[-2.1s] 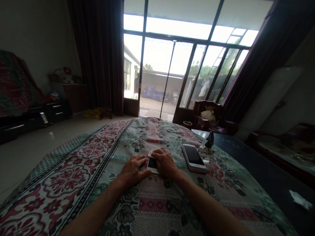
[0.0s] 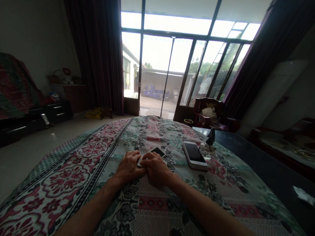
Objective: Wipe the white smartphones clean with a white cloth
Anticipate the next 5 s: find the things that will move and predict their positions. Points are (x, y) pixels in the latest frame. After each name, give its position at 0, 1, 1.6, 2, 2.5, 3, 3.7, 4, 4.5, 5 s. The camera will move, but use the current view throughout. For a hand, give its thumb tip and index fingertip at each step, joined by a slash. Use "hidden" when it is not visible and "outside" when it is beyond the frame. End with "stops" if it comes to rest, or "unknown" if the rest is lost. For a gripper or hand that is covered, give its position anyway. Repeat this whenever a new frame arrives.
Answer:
white cloth: (140, 163) (158, 150) (157, 148) (149, 152) (152, 151) (153, 148) (149, 160) (150, 164) (155, 153) (155, 154)
left hand: (144, 167)/(143, 159) (148, 168)/(143, 160) (151, 168)/(143, 162) (151, 167)/(143, 162) (146, 165)/(147, 158) (147, 165)/(149, 159) (146, 165)/(149, 159) (145, 166)/(149, 156) (151, 166)/(151, 157) (151, 166)/(151, 157)
right hand: (147, 165)/(139, 165) (161, 153)/(156, 152) (160, 151)/(156, 152) (154, 157)/(147, 156) (156, 153)/(150, 152) (154, 148)/(151, 149) (153, 169)/(147, 167) (154, 171)/(147, 170) (158, 156)/(153, 156) (159, 158)/(153, 158)

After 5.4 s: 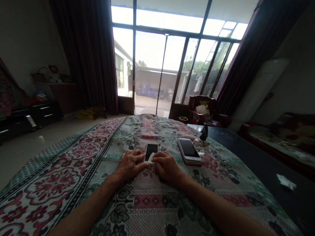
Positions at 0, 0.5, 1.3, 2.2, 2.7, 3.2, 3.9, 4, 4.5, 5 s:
white cloth: (152, 157) (147, 144) (150, 156) (146, 150) (146, 157) (146, 149) (150, 143) (150, 143) (152, 145) (152, 147)
right hand: (156, 161)/(150, 162) (150, 144)/(145, 144) (153, 164)/(147, 161) (149, 155)/(145, 151) (150, 167)/(144, 163) (150, 152)/(145, 151) (154, 146)/(149, 144) (154, 146)/(149, 144) (155, 145)/(151, 145) (154, 152)/(150, 147)

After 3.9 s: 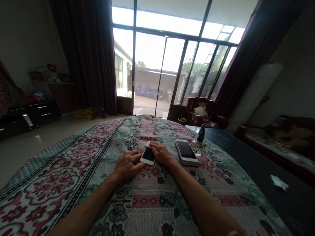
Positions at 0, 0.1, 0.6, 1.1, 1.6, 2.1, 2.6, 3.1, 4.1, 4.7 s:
white cloth: (149, 144) (148, 144) (150, 146) (150, 148) (148, 158) (147, 161) (146, 162) (146, 163) (152, 156) (152, 151)
left hand: (143, 163)/(145, 157) (145, 165)/(144, 157) (147, 167)/(142, 156) (146, 167)/(141, 155) (146, 168)/(141, 157) (146, 170)/(141, 162) (147, 170)/(141, 162) (141, 171)/(142, 159) (145, 169)/(146, 156) (146, 170)/(147, 156)
right hand: (152, 147)/(147, 145) (152, 147)/(147, 145) (153, 147)/(149, 146) (152, 153)/(148, 149) (149, 166)/(145, 158) (148, 173)/(145, 163) (150, 171)/(145, 167) (152, 169)/(145, 168) (156, 163)/(149, 161) (158, 158)/(150, 152)

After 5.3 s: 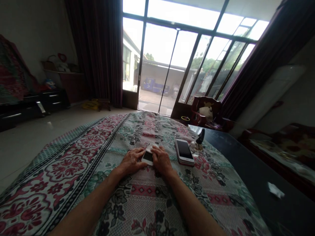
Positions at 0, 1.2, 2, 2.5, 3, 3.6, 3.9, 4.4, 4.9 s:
white cloth: (150, 148) (150, 143) (149, 144) (149, 144) (145, 155) (150, 144) (149, 154) (149, 148) (155, 144)
left hand: (146, 164)/(147, 152) (147, 164)/(147, 150) (146, 164)/(147, 151) (146, 163)/(147, 151) (146, 163)/(147, 150) (146, 163)/(147, 151) (146, 163)/(147, 151) (145, 163)/(146, 152) (142, 157)/(145, 151)
right hand: (154, 153)/(149, 151) (152, 148)/(148, 144) (153, 148)/(148, 145) (154, 149)/(148, 146) (151, 163)/(145, 159) (155, 149)/(149, 146) (154, 162)/(146, 157) (154, 154)/(147, 150) (160, 147)/(155, 145)

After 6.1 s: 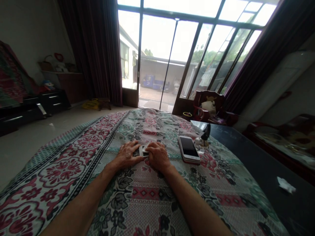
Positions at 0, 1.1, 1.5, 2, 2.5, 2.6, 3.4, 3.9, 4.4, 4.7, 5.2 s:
white cloth: (146, 147) (148, 148) (156, 145) (138, 150) (148, 145) (151, 144) (139, 149) (156, 144) (141, 149) (140, 148) (146, 150)
right hand: (151, 152)/(146, 152) (153, 152)/(147, 151) (160, 149)/(155, 147) (142, 156)/(138, 155) (151, 150)/(148, 148) (155, 148)/(151, 147) (141, 155)/(138, 154) (159, 145)/(155, 146) (142, 155)/(140, 153) (141, 156)/(139, 154) (148, 152)/(147, 154)

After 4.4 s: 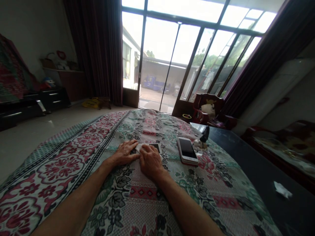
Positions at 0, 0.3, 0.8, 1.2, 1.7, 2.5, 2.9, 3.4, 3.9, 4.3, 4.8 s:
white cloth: (140, 148) (139, 148) (145, 149) (139, 148) (140, 148) (140, 150) (139, 147) (144, 151) (145, 152) (157, 148) (153, 151)
right hand: (141, 155)/(139, 153) (140, 155)/(138, 153) (147, 152)/(145, 154) (141, 155)/(138, 151) (143, 153)/(140, 152) (142, 157)/(138, 155) (141, 149)/(138, 148) (145, 157)/(140, 155) (147, 157)/(142, 155) (160, 152)/(153, 150) (156, 158)/(150, 152)

